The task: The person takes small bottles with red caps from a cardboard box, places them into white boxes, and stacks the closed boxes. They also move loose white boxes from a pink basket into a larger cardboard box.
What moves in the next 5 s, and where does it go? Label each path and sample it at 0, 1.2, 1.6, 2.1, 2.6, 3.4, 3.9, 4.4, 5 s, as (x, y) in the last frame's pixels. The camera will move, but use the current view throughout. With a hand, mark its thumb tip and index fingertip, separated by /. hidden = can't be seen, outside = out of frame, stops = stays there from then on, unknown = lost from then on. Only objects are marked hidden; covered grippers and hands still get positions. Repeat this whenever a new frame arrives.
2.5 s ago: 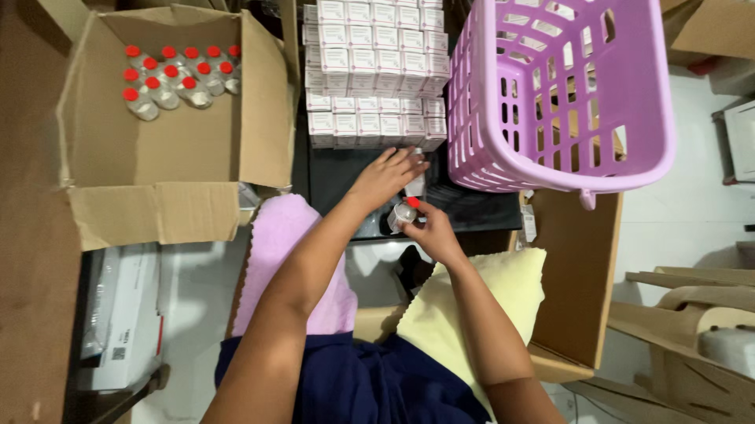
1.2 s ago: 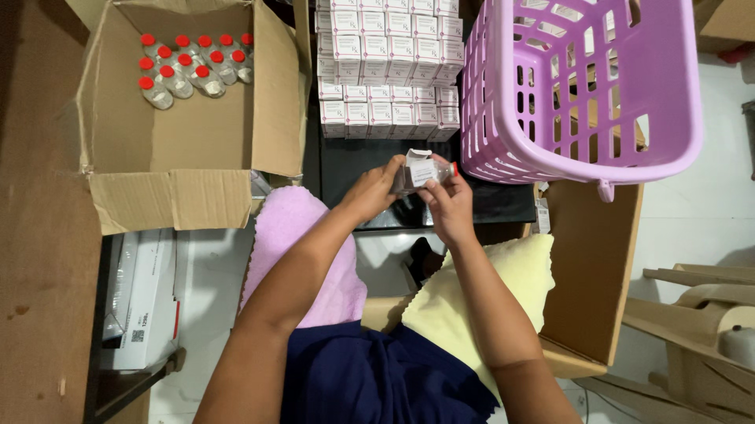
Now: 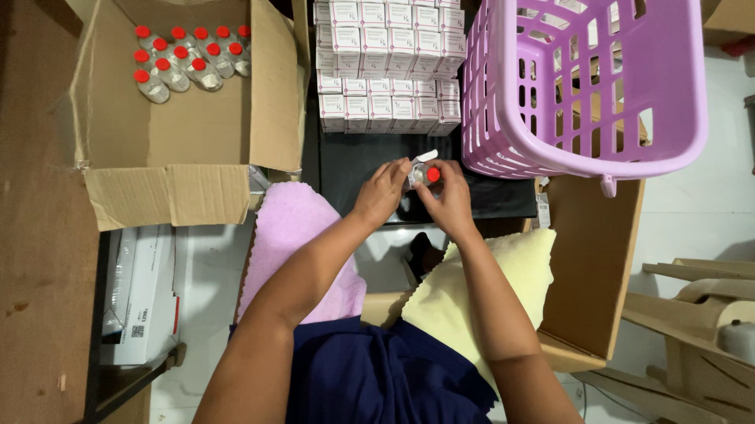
small white medicine box: (414, 172) (414, 164) (411, 163) (413, 165) (414, 166) (413, 166) (413, 171) (380, 75) (369, 75)
left hand: (401, 184)/(408, 162) (403, 188)/(402, 159) (405, 188)/(399, 155) (404, 193)/(404, 156) (406, 172)/(399, 142) (409, 174)/(420, 157) (405, 167)/(412, 150) (372, 118)/(355, 81) (372, 118)/(355, 84)
right hand: (416, 185)/(428, 166) (410, 181)/(406, 168) (413, 176)/(410, 164) (422, 182)/(416, 172) (416, 172)/(425, 164) (424, 174)/(423, 170) (416, 182)/(423, 169) (381, 95)/(383, 75) (383, 90)/(379, 83)

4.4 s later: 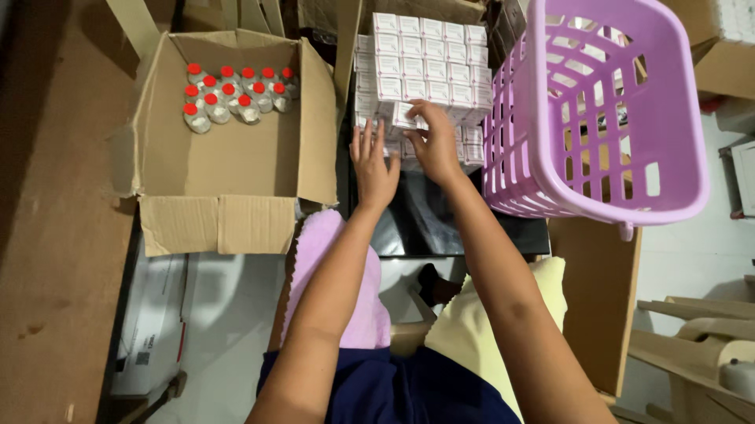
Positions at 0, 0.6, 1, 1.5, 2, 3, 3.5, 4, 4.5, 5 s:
small clear bottle with red cap: (248, 110) (248, 110) (248, 110) (275, 87) (282, 88) (435, 190) stops
small white medicine box: hidden hidden hidden hidden hidden hidden hidden hidden (628, 233) (531, 233)
left hand: (395, 153)/(382, 121) (395, 154)/(382, 124) (387, 150)/(366, 113) (278, 90)/(281, 89) (277, 101)/(269, 92) (537, 232)/(546, 222) (573, 237)/(584, 228) (585, 232)/(593, 222) (607, 238)/(608, 229) (524, 252)/(538, 241)
right hand: (406, 133)/(409, 116) (407, 130)/(404, 123) (395, 134)/(398, 119) (369, 159)/(365, 145) (405, 178)/(406, 162) (604, 231)/(608, 226) (508, 257)/(513, 256) (528, 240)/(524, 238) (644, 257)/(655, 257) (545, 315)/(556, 311)

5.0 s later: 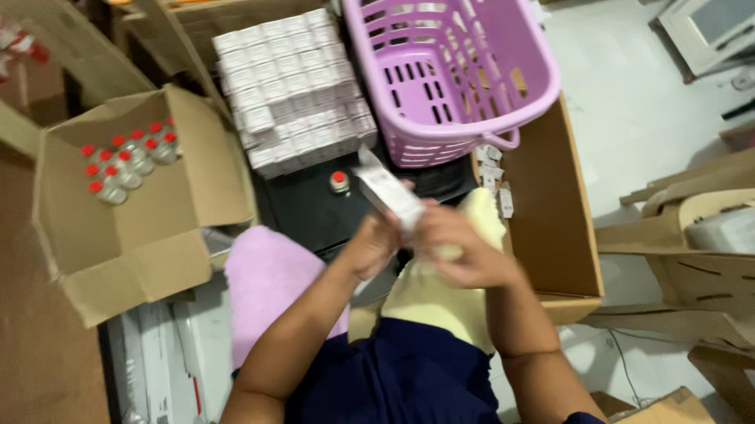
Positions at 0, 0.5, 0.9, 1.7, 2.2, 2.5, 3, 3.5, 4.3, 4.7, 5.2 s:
small white medicine box: (390, 194) (322, 173) (333, 191) (337, 200) (334, 201) (324, 196) (304, 187) (304, 190) (310, 195) (308, 190) (296, 185)
folded white paper leaflet: hidden hidden hidden hidden hidden hidden hidden hidden (418, 128) (361, 164) (370, 187)
left hand: (396, 214)/(412, 200) (329, 187)/(304, 166) (334, 193)/(318, 165) (342, 196)/(322, 168) (331, 203)/(308, 162) (336, 194)/(316, 161) (309, 187)/(282, 160) (306, 189)/(275, 166) (315, 193)/(285, 170) (319, 195)/(291, 183) (332, 193)/(329, 173)
right hand: (426, 262)/(431, 255) (332, 177)/(329, 155) (343, 181)/(337, 175) (344, 178)/(343, 173) (345, 180)/(348, 176) (343, 178)/(341, 167) (414, 128)/(413, 129) (442, 172)/(423, 166) (415, 116)/(410, 116) (367, 159)/(365, 152) (370, 183)/(370, 171)

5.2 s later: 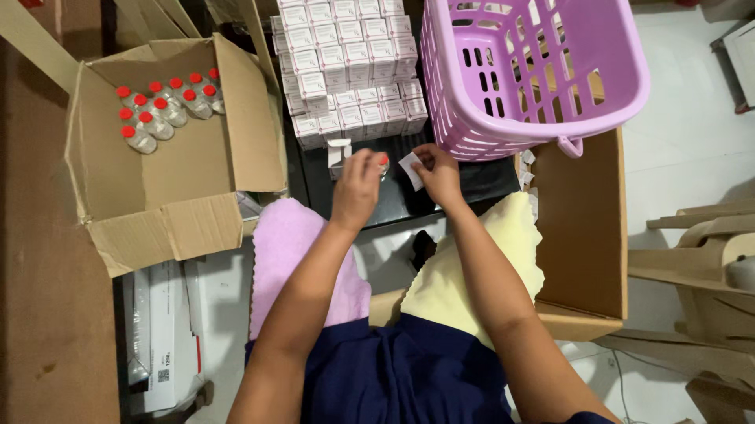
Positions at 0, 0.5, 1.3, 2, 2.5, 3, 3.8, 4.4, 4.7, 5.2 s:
small clear bottle with red cap: (381, 165) (386, 171) (385, 172) (385, 178) (385, 177) (379, 176) (388, 169) (382, 176) (380, 178) (374, 179)
small white medicine box: (339, 159) (339, 159) (339, 159) (339, 159) (339, 159) (331, 153) (373, 174) stops
folded white paper leaflet: (413, 170) (402, 168) (388, 182) hidden hidden hidden hidden hidden hidden hidden
left hand: (376, 174)/(378, 152) (393, 181)/(388, 158) (390, 182)/(377, 167) (372, 187)/(372, 159) (375, 190)/(376, 171) (346, 161)/(320, 143) (362, 188)/(368, 159) (365, 197)/(371, 164) stops
right hand: (414, 165)/(416, 153) (405, 167)/(407, 162) (386, 191)/(396, 166) (381, 190)/(386, 167) (377, 190)/(391, 162) (374, 185)/(383, 161) (386, 186)/(384, 158) (380, 190)/(381, 166) (379, 190)/(376, 169) (384, 182)/(379, 170)

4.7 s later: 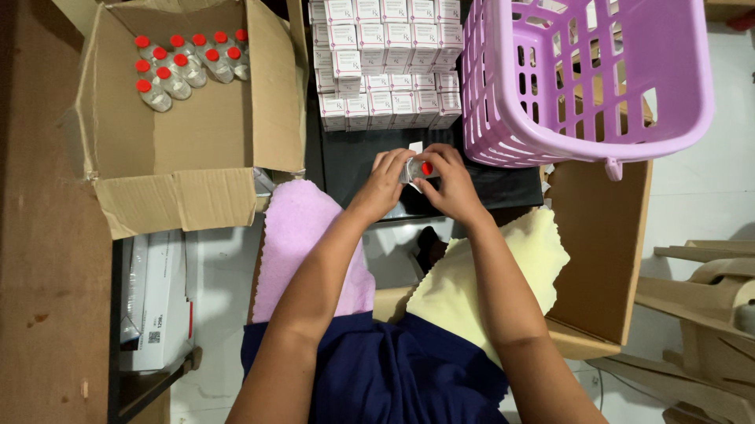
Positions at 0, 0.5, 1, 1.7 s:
small white medicine box: (409, 168) (411, 165) (406, 162) (413, 151)
left hand: (399, 186)/(413, 153) (400, 185)/(409, 149) (411, 174)/(399, 151) (412, 173)/(394, 133)
right hand: (417, 182)/(418, 159) (423, 174)/(421, 160) (418, 162)/(422, 154) (420, 159)/(423, 142)

